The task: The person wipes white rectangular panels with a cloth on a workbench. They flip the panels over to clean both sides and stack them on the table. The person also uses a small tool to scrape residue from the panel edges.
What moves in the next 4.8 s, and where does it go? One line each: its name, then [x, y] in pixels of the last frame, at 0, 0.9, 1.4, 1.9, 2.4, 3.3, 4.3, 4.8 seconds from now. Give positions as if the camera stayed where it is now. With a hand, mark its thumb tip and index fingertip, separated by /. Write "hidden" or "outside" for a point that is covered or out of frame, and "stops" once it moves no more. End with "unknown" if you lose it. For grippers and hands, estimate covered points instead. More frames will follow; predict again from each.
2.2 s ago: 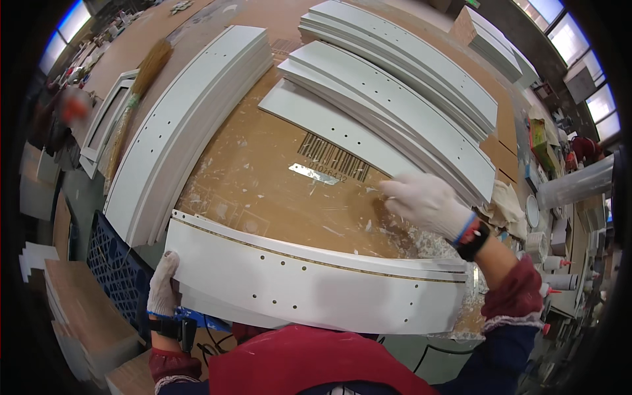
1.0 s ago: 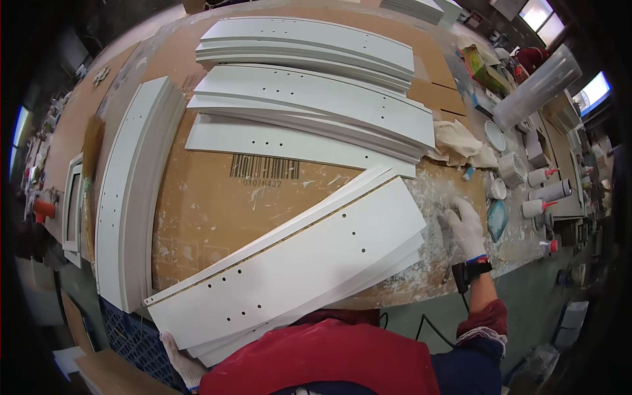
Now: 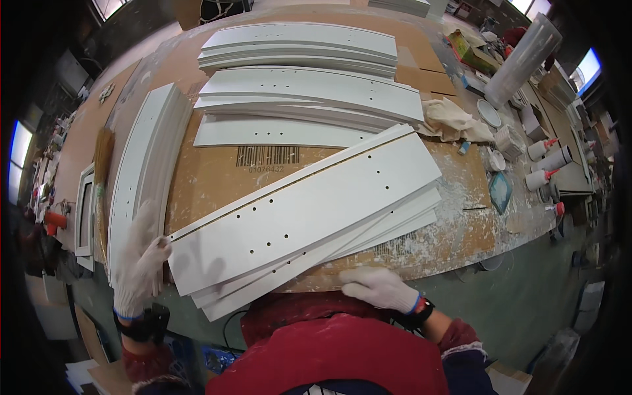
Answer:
white grooved panel with holes: [306, 210] [311, 211] [335, 216] [334, 214] [315, 218] [313, 220] [317, 214] [325, 210]
small stack of white panels: [321, 235] [333, 220] [333, 220] [333, 217] [313, 216] [313, 222] stops
thin metal scraper blade: hidden hidden hidden hidden [454, 232] [445, 228] [461, 199] [287, 218]
left hand: [164, 244]/[153, 208] [302, 214]/[298, 209] [372, 186]/[365, 182] [323, 195]/[312, 161] [191, 302]/[167, 282] [204, 289]/[179, 267] [200, 286]/[174, 252] [265, 276]/[229, 228]
right hand: [349, 287]/[346, 277] [293, 272]/[304, 283] [375, 236]/[380, 236] [374, 248]/[374, 246] [450, 240]/[458, 236] [447, 241]/[453, 239] [464, 212]/[465, 199] [309, 224]/[312, 220]

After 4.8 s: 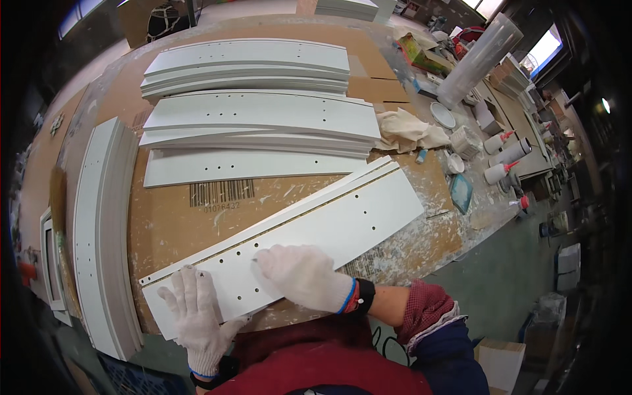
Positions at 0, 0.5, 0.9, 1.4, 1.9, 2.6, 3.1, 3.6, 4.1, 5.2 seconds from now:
white grooved panel with holes: [291, 243] [290, 255] [287, 255] [277, 259] [264, 273] [252, 289] [245, 295] [256, 285] [246, 297] [287, 258]
thin metal scraper blade: [256, 261] [419, 164] [398, 156] hidden hidden hidden hidden hidden [259, 279] [327, 229]
left hand: [245, 317]/[200, 276] [251, 317]/[201, 278] [250, 316]/[199, 279] [231, 324]/[188, 286] [218, 342]/[167, 316] [232, 344]/[182, 332] [211, 355]/[214, 344] [216, 354]/[222, 343] [179, 351]/[216, 333] [200, 346]/[209, 330]
right hand: [279, 262]/[281, 258] [417, 173]/[421, 169] [406, 162]/[408, 159] [417, 160]/[424, 158] [382, 164]/[387, 157] [219, 286]/[214, 276] [239, 249]/[244, 238] [187, 348]/[183, 343] [282, 278]/[282, 261] [342, 233]/[339, 220]

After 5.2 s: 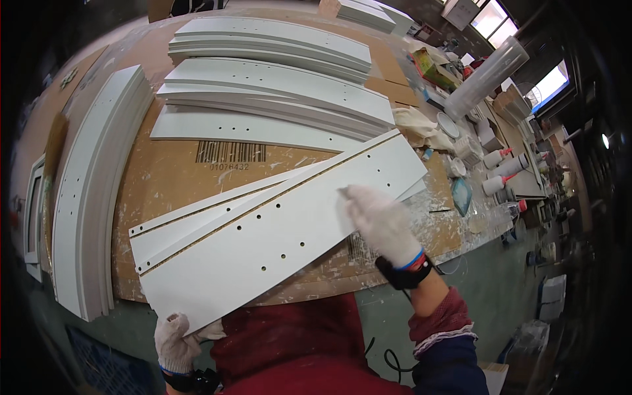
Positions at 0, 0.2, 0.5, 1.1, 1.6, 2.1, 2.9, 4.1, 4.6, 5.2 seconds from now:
white grooved panel with holes: [291, 229] [296, 226] [285, 236] [301, 231] [312, 235] [310, 240] [310, 241] [308, 241] [312, 242] [305, 239]
thin metal scraper blade: [344, 193] [438, 163] [428, 186] [419, 215] stops
small blue applicator tool: [428, 154] [428, 154] [428, 154] [428, 154] [439, 160] [427, 126] [423, 121] [418, 128] [468, 150] [461, 167]
left hand: [178, 313]/[191, 298] [177, 317]/[187, 298] [164, 329]/[179, 321] [182, 325]/[190, 329] [191, 325]/[200, 334] [184, 329]/[195, 342] [186, 329]/[199, 343] [184, 329]/[200, 333] [186, 329]/[203, 336] [178, 322]/[185, 321]
right hand: [355, 204]/[353, 192] [434, 170]/[436, 166] [428, 194]/[429, 192] [431, 164]/[438, 169] [432, 165]/[438, 164] [431, 132]/[428, 124] [422, 125]/[421, 114] [423, 128]/[419, 116] [470, 153]/[471, 143] [463, 170]/[467, 152]

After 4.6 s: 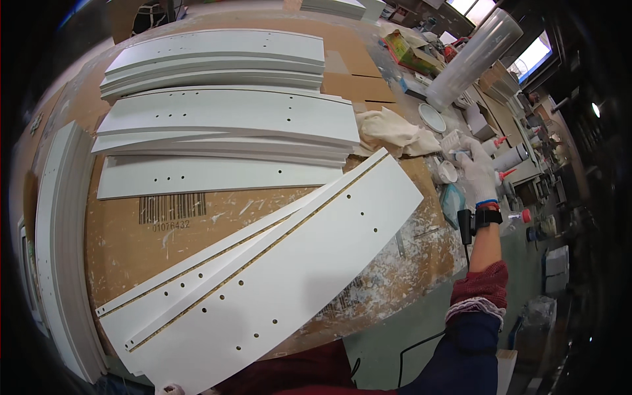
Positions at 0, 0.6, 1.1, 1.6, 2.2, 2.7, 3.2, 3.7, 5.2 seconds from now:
small blue applicator tool: [457, 156] [448, 170] [462, 172] [466, 171] [469, 171] [393, 137] [393, 133] [409, 138] [449, 189]
left hand: [171, 384]/[188, 387] [164, 378]/[170, 375] [163, 379]/[167, 374] [166, 383]/[170, 377] [166, 382]/[169, 379] [166, 379]/[174, 379] [167, 384]/[181, 382] [167, 383]/[183, 378] [186, 379]/[193, 365]
right hand: [459, 156]/[460, 143] [452, 171]/[454, 149] [462, 166]/[467, 154] [467, 172]/[473, 161] [467, 170]/[467, 162] [397, 131]/[393, 113] [396, 130]/[391, 116] [412, 133]/[409, 116] [443, 176]/[439, 161]

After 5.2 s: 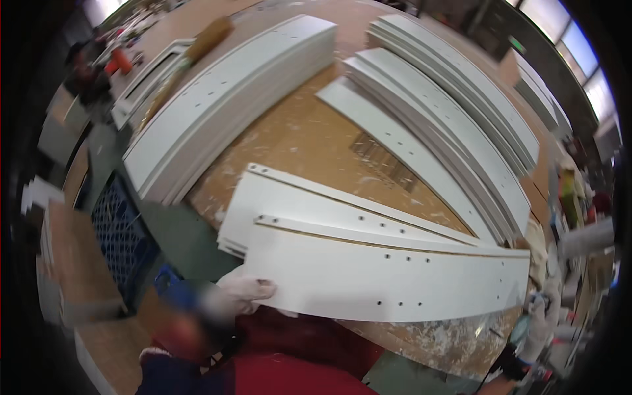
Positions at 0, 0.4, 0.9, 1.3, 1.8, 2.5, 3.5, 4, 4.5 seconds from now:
white grooved panel with holes: [395, 276] [375, 262] [379, 260] [375, 258] [377, 260] [377, 258] [394, 258] [390, 256] [406, 251]
small blue applicator tool: [534, 305] [332, 234] [251, 218] [251, 215] [251, 219] [245, 210] [465, 346] [252, 323] [237, 299]
left hand: [263, 290]/[276, 283] [277, 285]/[297, 291] [282, 288]/[306, 291] [284, 287]/[305, 290] [283, 286]/[304, 290] [285, 287]/[307, 288] [227, 260]/[234, 254] [252, 270]/[260, 274] [266, 281]/[270, 273]
right hand: [538, 293]/[542, 282] [356, 244]/[327, 208] [267, 223]/[237, 197] [265, 219]/[235, 198] [263, 219]/[235, 201] [257, 216]/[231, 196] [469, 345]/[477, 324] [273, 334]/[250, 310] [253, 314]/[228, 290]

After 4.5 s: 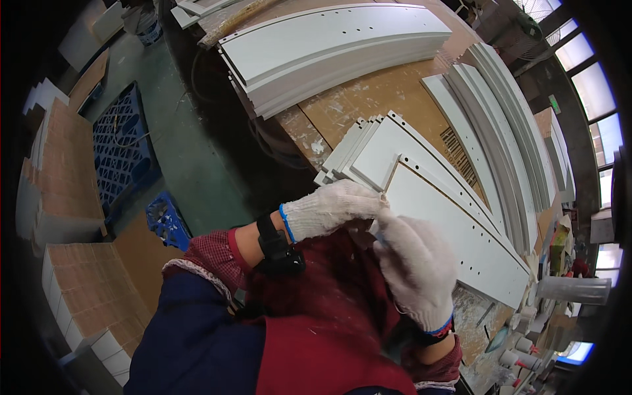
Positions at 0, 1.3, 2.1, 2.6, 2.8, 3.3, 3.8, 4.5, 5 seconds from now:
white grooved panel with holes: [456, 237] [433, 260] [428, 262] [431, 264] [433, 263] [422, 223] [416, 234] [412, 238] [408, 236]
small blue applicator tool: [378, 231] [401, 311] [475, 265] [514, 327] [511, 325] [514, 328] [521, 306] [472, 326] [463, 318]
left hand: [369, 224]/[378, 216] [375, 243]/[385, 242] [318, 227]/[332, 230] [324, 228]/[333, 232] [333, 234]/[341, 237] [261, 194]/[273, 181] [274, 201]/[287, 195] [256, 193]/[271, 192] [247, 191]/[259, 190]
right hand: [383, 251]/[382, 218] [414, 321]/[415, 303] [497, 272]/[496, 254] [522, 331]/[523, 328] [518, 331]/[521, 326] [519, 338]/[523, 329] [527, 314]/[531, 306] [489, 321]/[483, 316] [477, 313]/[478, 317]

